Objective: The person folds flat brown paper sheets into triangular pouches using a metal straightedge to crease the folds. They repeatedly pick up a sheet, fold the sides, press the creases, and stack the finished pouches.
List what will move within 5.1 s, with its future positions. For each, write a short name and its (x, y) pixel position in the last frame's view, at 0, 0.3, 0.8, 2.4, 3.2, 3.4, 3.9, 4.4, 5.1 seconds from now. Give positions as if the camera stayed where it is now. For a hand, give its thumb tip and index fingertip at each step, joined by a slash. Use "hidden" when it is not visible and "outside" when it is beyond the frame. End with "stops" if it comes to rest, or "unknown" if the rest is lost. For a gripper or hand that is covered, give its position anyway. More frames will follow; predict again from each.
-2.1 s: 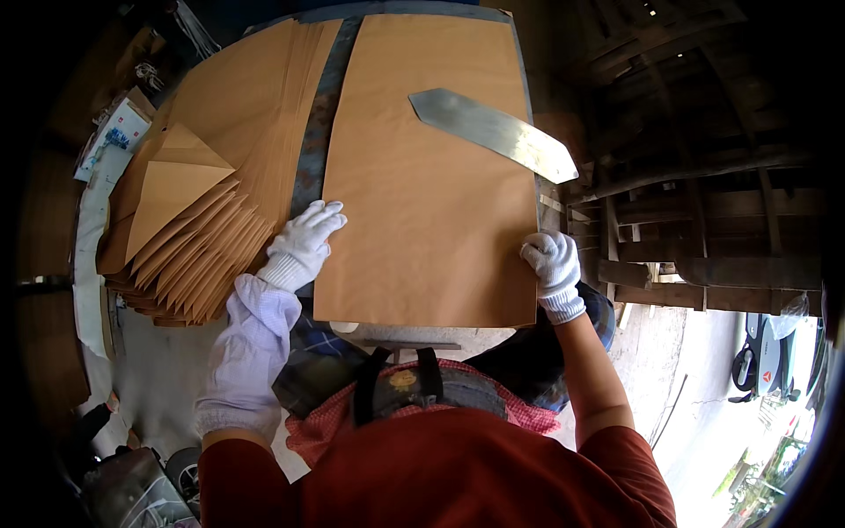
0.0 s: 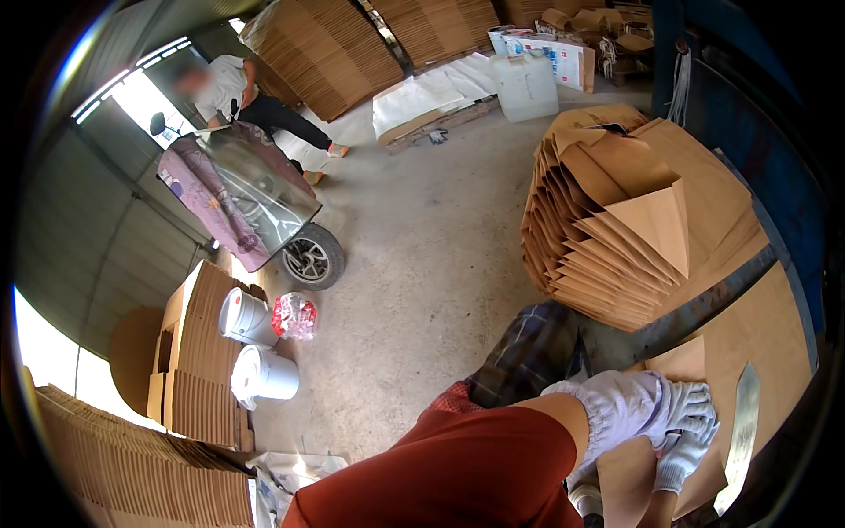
pointed metal straightedge: (743, 436) (743, 436) (743, 436) (743, 436) (743, 436) (743, 436) (743, 436) (743, 436) (740, 400)
left hand: (661, 449)/(698, 425) (648, 401)/(679, 367) (634, 393)/(679, 380) (615, 421)/(623, 408) (672, 416)/(695, 402) (678, 417)/(701, 398) (648, 333)/(654, 334) (615, 390)/(651, 370) (636, 422)/(679, 391)
right hand: (675, 424)/(696, 409) (672, 466)/(701, 452) (661, 432)/(694, 415) outside/(688, 492) (653, 465)/(685, 457) (653, 463)/(684, 455) (661, 433)/(694, 428) (661, 433)/(695, 426) (736, 437)/(751, 443)

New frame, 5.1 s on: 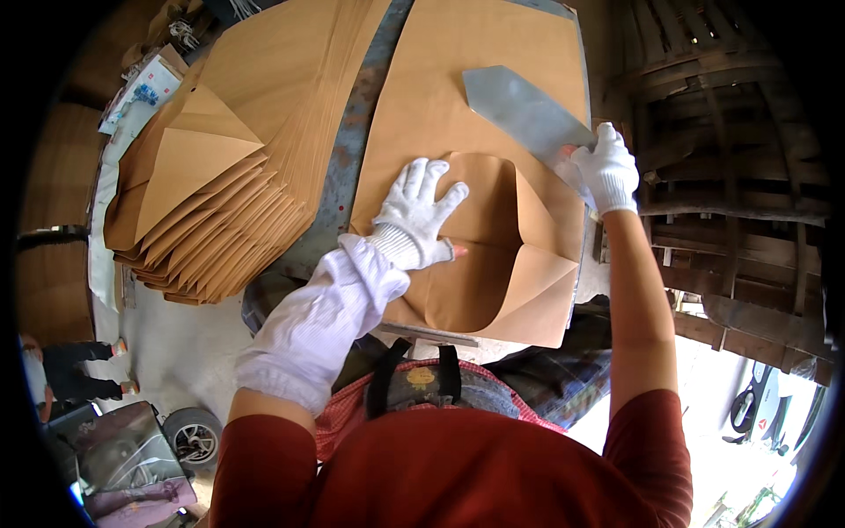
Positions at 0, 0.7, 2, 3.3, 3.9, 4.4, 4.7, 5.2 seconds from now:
pointed metal straightedge: (535, 121) (455, 238) (462, 234) (464, 223) (572, 154) stops
brown paper sheet: (475, 158) (471, 159) (481, 154) (488, 128) (464, 143) (211, 80) (249, 115) (261, 76)
left hand: (454, 250)/(457, 186) (401, 279)/(403, 242) (398, 264)/(408, 252) (398, 218)/(393, 188) (364, 201)/(364, 196) (115, 139)/(119, 139) (176, 200)/(174, 202) (273, 230)/(267, 195)
right hand: (574, 149)/(599, 135) (514, 218)/(517, 213) (529, 283)/(514, 271) (517, 252)/(534, 220) (560, 245)/(561, 238) (283, 107)/(283, 89) (287, 189)/(283, 170) (538, 253)/(554, 224)

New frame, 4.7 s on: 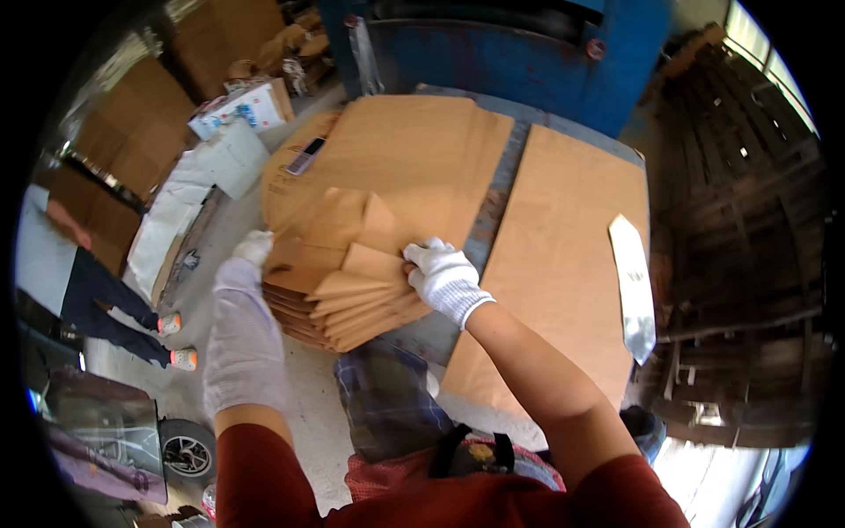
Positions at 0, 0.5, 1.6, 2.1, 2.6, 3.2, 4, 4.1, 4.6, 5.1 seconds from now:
pointed metal straightedge: (632, 288) (632, 288) (632, 288) (640, 274) (624, 254) (616, 248) stops
brown paper sheet: (383, 191) (426, 170) stops
brown paper sheet: (561, 264) (561, 264) (561, 264) (561, 264) (561, 264) (561, 264) (561, 264) (561, 264) (565, 285) (565, 284)
left hand: (282, 234)/(277, 236) (429, 303)/(436, 273) (477, 320)/(489, 297) (472, 324)/(487, 302) (468, 328)/(482, 303) (477, 327)/(493, 302) (472, 324)/(487, 298) (473, 325)/(488, 298) (474, 323)/(488, 297) (449, 325)/(468, 314)
right hand: (425, 272)/(421, 254) (601, 366)/(616, 343) (623, 373)/(634, 354) (645, 328)/(656, 322) (648, 286)/(650, 285) (671, 270)/(667, 266) (629, 362)/(626, 359) (627, 365)/(625, 362) (619, 367)/(627, 367) (616, 379)/(615, 375)

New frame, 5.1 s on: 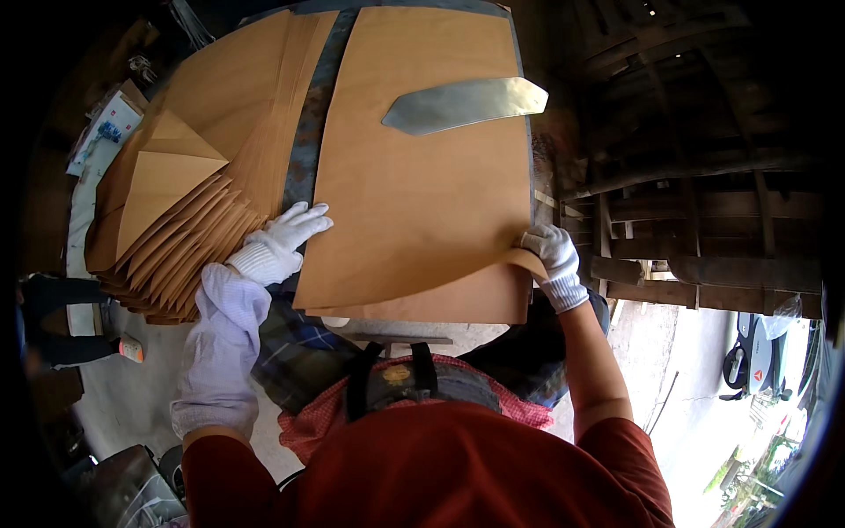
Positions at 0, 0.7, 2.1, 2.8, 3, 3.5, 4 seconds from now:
brown paper sheet: (425, 158) (422, 151) (427, 135) (421, 146) (429, 156) (417, 152) (414, 156)
left hand: (299, 249)/(314, 230) (324, 210)/(315, 212) (373, 213)/(377, 164) (379, 151)/(383, 122) (393, 277)/(388, 248) (453, 264)/(469, 237) (435, 194)/(434, 159)
right hand: (516, 248)/(515, 244) (518, 223)/(532, 194) (484, 266)/(488, 238) (442, 305)/(450, 262) (569, 248)/(528, 219) (510, 231)/(504, 202) (465, 254)/(478, 212)

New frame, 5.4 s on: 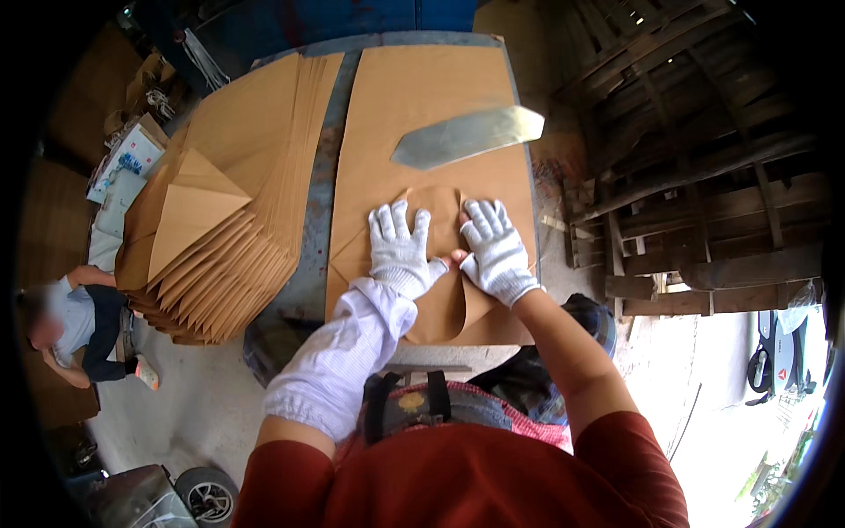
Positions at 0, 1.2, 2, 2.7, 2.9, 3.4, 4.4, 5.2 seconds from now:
pointed metal straightedge: (469, 136) (454, 141) (417, 267) (434, 264) (432, 263) (430, 262) (432, 258) (466, 170)
left hand: (443, 261)/(419, 213) (461, 256)/(422, 210) (383, 309)/(380, 280) (370, 310)/(377, 278) (366, 308)/(374, 279) (375, 314)/(383, 284) (393, 281)/(402, 242) (344, 259)/(336, 256)
right hand: (452, 255)/(466, 216) (491, 142)/(498, 128) (457, 237)/(462, 232) (432, 289)/(436, 238) (429, 292)/(435, 239) (468, 267)/(464, 253) (479, 278)/(475, 247) (511, 189)/(523, 178)

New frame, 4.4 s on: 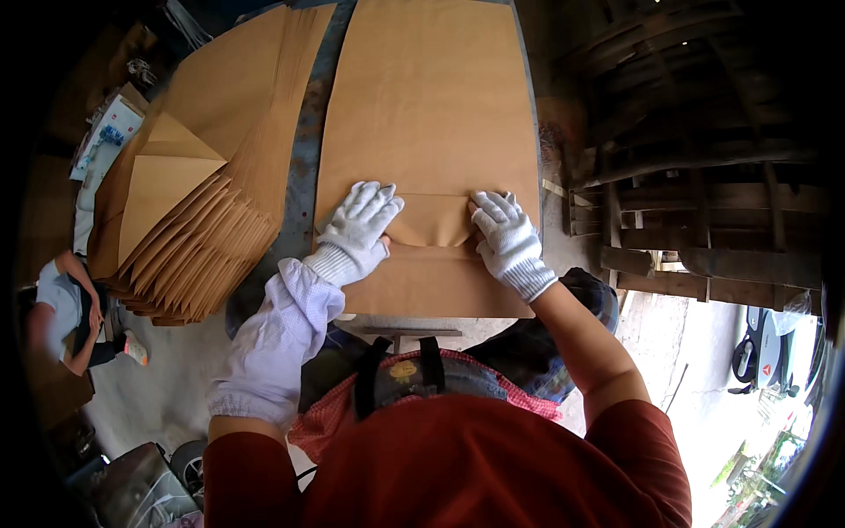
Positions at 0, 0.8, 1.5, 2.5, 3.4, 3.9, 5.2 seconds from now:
pointed metal straightedge: (426, 219) (466, 126) (482, 105) stops
brown paper sheet: (428, 135) (432, 136) (188, 89) (210, 103) stops
left hand: (384, 243)/(395, 201) (331, 219)/(323, 216) (89, 126)/(91, 123) (316, 232)/(317, 199) (306, 253)/(325, 224) (328, 197)/(318, 205) (398, 179)/(384, 130)
right hand: (477, 242)/(474, 209) (515, 149)/(528, 138) (304, 103)/(304, 82) (493, 211)/(506, 179) (525, 236)/(525, 231) (533, 214)/(540, 209) (518, 195)/(530, 167)

